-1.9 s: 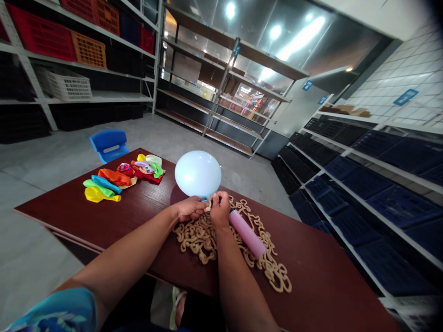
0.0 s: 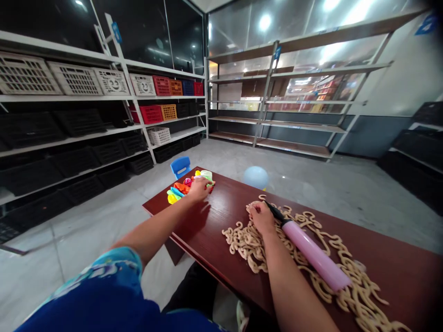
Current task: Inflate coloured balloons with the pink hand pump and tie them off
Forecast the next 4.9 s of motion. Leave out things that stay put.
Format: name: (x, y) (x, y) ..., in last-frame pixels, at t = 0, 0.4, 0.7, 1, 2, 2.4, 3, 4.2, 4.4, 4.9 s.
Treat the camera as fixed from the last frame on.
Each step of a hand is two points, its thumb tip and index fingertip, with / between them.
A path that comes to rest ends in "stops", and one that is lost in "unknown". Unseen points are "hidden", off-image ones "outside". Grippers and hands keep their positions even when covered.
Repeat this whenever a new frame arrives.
orange balloon: (181, 188) (181, 188) (184, 189) (200, 181) (253, 200) (249, 198) (230, 195) (218, 191) (217, 193) (209, 190)
pink hand pump: (309, 250) (309, 250) (309, 250) (309, 250) (309, 250) (309, 250) (288, 229) (268, 228) (263, 223) (252, 208)
left hand: (211, 186)/(213, 185) (179, 187)/(182, 184) (181, 183)/(182, 182) (200, 177)/(201, 179) (238, 193)/(243, 200) (245, 191)/(256, 203) (235, 189)/(239, 183) (231, 184)/(234, 182) (230, 183)/(234, 183) (217, 177)/(221, 189)
right hand: (250, 206)/(251, 209) (249, 206)/(250, 209) (248, 206)/(251, 208) (250, 204)/(250, 205) (254, 202)/(253, 203) (251, 200)/(249, 198) (279, 213)/(283, 210) (271, 242)/(274, 227) (265, 236)/(268, 221) (254, 218)/(258, 203)

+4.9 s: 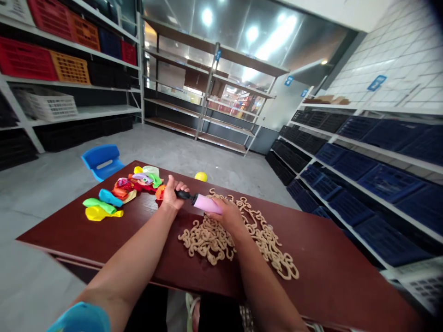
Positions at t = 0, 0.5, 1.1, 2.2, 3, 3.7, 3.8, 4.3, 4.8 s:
orange balloon: (161, 194) (165, 195) (170, 177) (193, 155) (185, 128) (168, 98) (166, 98) (197, 146) (167, 98)
pink hand pump: (205, 204) (202, 203) (211, 197) (223, 197) (223, 197) (224, 196) (222, 198) (222, 197) (228, 194)
left hand: (170, 176)/(174, 189) (169, 175)/(175, 190) (181, 161)/(183, 173) (215, 156)/(210, 170) (209, 137)/(203, 152) (201, 117)/(189, 132) (200, 115)/(188, 131) (219, 153)/(214, 167) (201, 117)/(192, 132)
right hand: (210, 214)/(212, 199) (209, 216)/(215, 200) (221, 210)/(224, 199) (222, 207)/(227, 200) (221, 207)/(226, 199) (219, 207)/(224, 199) (218, 207)/(223, 200) (219, 207)/(225, 199) (226, 203)/(230, 199)

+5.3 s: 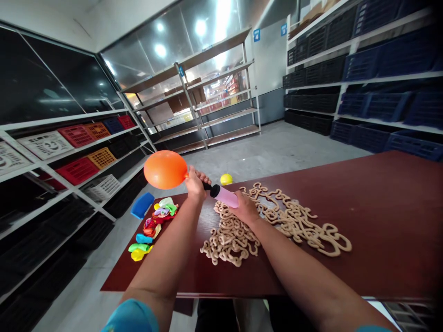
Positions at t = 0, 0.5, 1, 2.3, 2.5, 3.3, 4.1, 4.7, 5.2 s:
orange balloon: (165, 170) (106, 161) (158, 173) (144, 175) (103, 163) (141, 171) (155, 179) (95, 157) (156, 174)
left hand: (190, 163)/(194, 177) (151, 154)/(151, 168) (186, 166)/(190, 178) (177, 169)/(181, 182) (152, 157)/(154, 173) (179, 166)/(183, 180) (186, 172)/(189, 185) (149, 154)/(151, 171) (188, 171)/(192, 184)

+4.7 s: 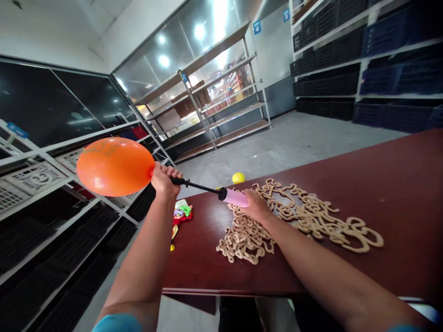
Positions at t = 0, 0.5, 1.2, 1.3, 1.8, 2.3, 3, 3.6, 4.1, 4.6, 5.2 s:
orange balloon: (115, 167) (168, 178) (139, 178) (154, 175) (126, 177) (149, 173) (113, 171) (167, 182) (121, 176) (163, 186) (140, 190)
pink hand pump: (233, 196) (232, 198) (231, 197) (231, 196) (228, 198) (230, 196) (225, 199) (227, 199) (223, 201) (224, 200) (227, 201)
left hand: (160, 160)/(163, 175) (197, 173)/(201, 185) (177, 165)/(181, 179) (188, 168)/(193, 181) (170, 167)/(173, 180) (186, 168)/(191, 181) (157, 164)/(163, 177) (195, 174)/(201, 185) (160, 168)/(166, 179) (191, 177)/(198, 186) (177, 176)/(184, 187)

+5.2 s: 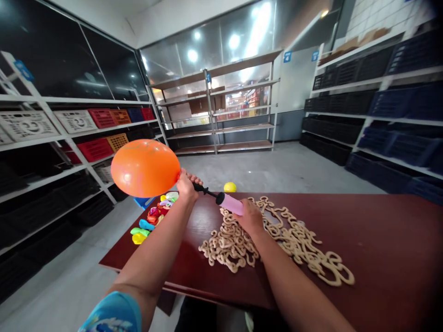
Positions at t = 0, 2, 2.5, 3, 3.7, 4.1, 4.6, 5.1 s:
orange balloon: (145, 169) (244, 194) (251, 182) (228, 176) (196, 175) (215, 183) (216, 182) (220, 180)
pink hand pump: (230, 204) (232, 229) stops
tan plastic hook: hidden hidden hidden hidden (227, 211) (221, 212) (220, 212) (224, 202)
left hand: (184, 167)/(187, 179) (208, 207)/(209, 208) (224, 215)/(219, 212) (220, 210)/(216, 213) (206, 200)/(206, 202) (215, 203)/(219, 206) (217, 204)/(221, 211) (218, 206)/(221, 210)

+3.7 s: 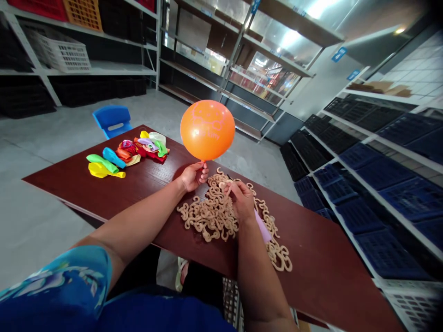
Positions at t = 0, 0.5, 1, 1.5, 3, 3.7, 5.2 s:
orange balloon: (208, 130) (227, 152) (228, 151) (235, 151) (226, 148) (218, 152) (217, 150)
tan plastic hook: (227, 187) (220, 185) (219, 184) (228, 176) (211, 173) (212, 176) (212, 178)
left hand: (206, 164)/(205, 167) (216, 173)/(218, 178) (218, 175)/(218, 183) (217, 176)/(218, 182) (212, 170)/(210, 174) (210, 171)/(211, 177) (213, 174)/(213, 183)
right hand: (232, 185)/(229, 186) (221, 188)/(219, 186) (228, 184)/(226, 186) (241, 179)/(241, 175) (216, 176)/(214, 175) stops

